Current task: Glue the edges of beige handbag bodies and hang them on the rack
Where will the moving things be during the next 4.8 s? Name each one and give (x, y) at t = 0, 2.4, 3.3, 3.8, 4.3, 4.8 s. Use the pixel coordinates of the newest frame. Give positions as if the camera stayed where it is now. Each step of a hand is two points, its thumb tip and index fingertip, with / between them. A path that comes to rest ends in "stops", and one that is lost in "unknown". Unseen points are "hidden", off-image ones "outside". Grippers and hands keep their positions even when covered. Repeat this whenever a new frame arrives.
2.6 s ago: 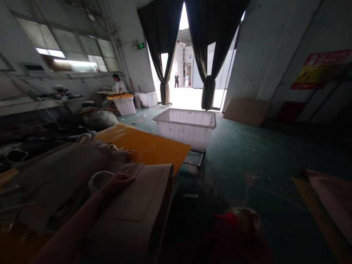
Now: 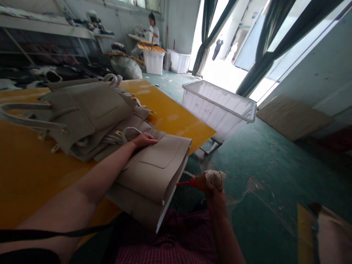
glue bottle with red nozzle: (205, 181) (202, 192) (223, 217) (235, 203) (214, 174) (209, 161)
beige handbag body: (151, 172) (154, 171) (154, 163) (153, 159) (153, 155) (153, 152)
left hand: (160, 143)/(148, 144) (160, 143)/(150, 143) (154, 145)/(158, 138) unknown
right hand: (209, 181)/(215, 174) (208, 192)/(213, 185) (233, 219)/(227, 213) (246, 205)/(244, 200) (221, 175)/(222, 173) (213, 160)/(216, 159)

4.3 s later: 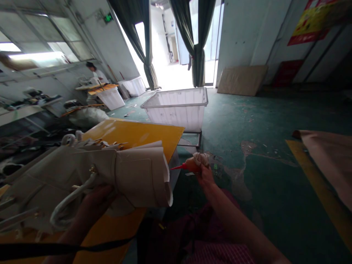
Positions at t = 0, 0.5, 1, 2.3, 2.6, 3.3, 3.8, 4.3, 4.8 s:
glue bottle with red nozzle: (194, 164) (187, 155) (189, 164) (192, 170) (193, 171) (191, 170) (192, 170) (194, 172) (194, 177)
right hand: (197, 161)/(199, 158) (188, 153)/(192, 150) (191, 159)/(194, 156) (195, 167)/(199, 164) (196, 169)/(201, 166) (194, 170)/(200, 163) (194, 170)/(200, 165) (197, 172)/(202, 166) (197, 176)/(202, 170)

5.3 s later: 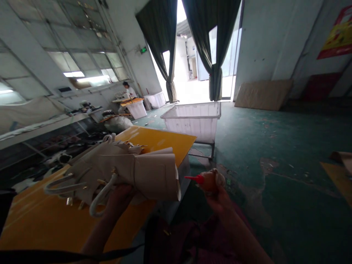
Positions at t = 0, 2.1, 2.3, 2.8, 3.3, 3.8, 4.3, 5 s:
glue bottle with red nozzle: (208, 180) (221, 185) (216, 177) (202, 166) (202, 173) (203, 181) (205, 194) (205, 188)
beige handbag body: (147, 176) (145, 174) (146, 178) (147, 181) (147, 181) (146, 185) (147, 187) (145, 189)
left hand: (134, 190)/(131, 196) (131, 159)/(131, 153) (127, 165)/(127, 158) (128, 165)/(125, 161) (127, 166)/(126, 162) (126, 171)/(125, 166) (127, 174)/(125, 169) (125, 177)/(123, 171)
right hand: (215, 179)/(213, 175) (228, 184)/(227, 180) (221, 174)/(221, 172) (202, 163)/(206, 161) (204, 170)/(207, 166) (205, 177)/(208, 173) (208, 190)/(210, 184) (208, 186)/(212, 181)

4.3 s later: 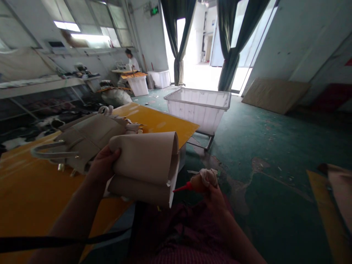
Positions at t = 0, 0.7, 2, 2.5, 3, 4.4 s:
glue bottle with red nozzle: (200, 182) (201, 176) hidden hidden (229, 187) (201, 165)
beige handbag body: (143, 167) (142, 169) (143, 167) (150, 164) (156, 123) (157, 152)
left hand: (123, 150)/(121, 144) (121, 153)/(119, 146) (122, 149)/(126, 142) (133, 137)/(137, 142) (146, 85)/(144, 89) (142, 160)/(140, 158)

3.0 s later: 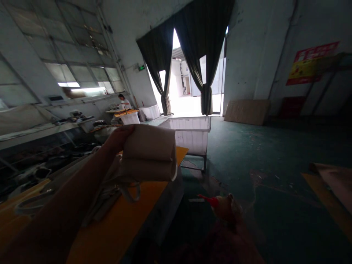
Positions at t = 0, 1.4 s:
glue bottle with red nozzle: (222, 205) (194, 188)
beige handbag body: (146, 155) (151, 183)
left hand: (136, 127)/(134, 130) (136, 194)/(134, 193)
right hand: (227, 205)/(227, 200) (196, 183)/(200, 182)

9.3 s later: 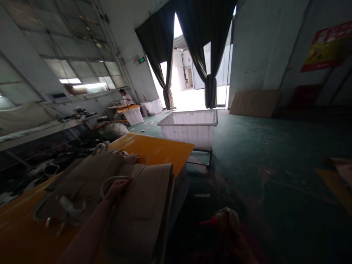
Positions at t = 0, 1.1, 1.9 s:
glue bottle with red nozzle: hidden (197, 171) (199, 189)
beige handbag body: (142, 209) (150, 207) (150, 211)
left hand: (135, 179)/(129, 187) (144, 179)/(137, 187) (146, 181)/(136, 188)

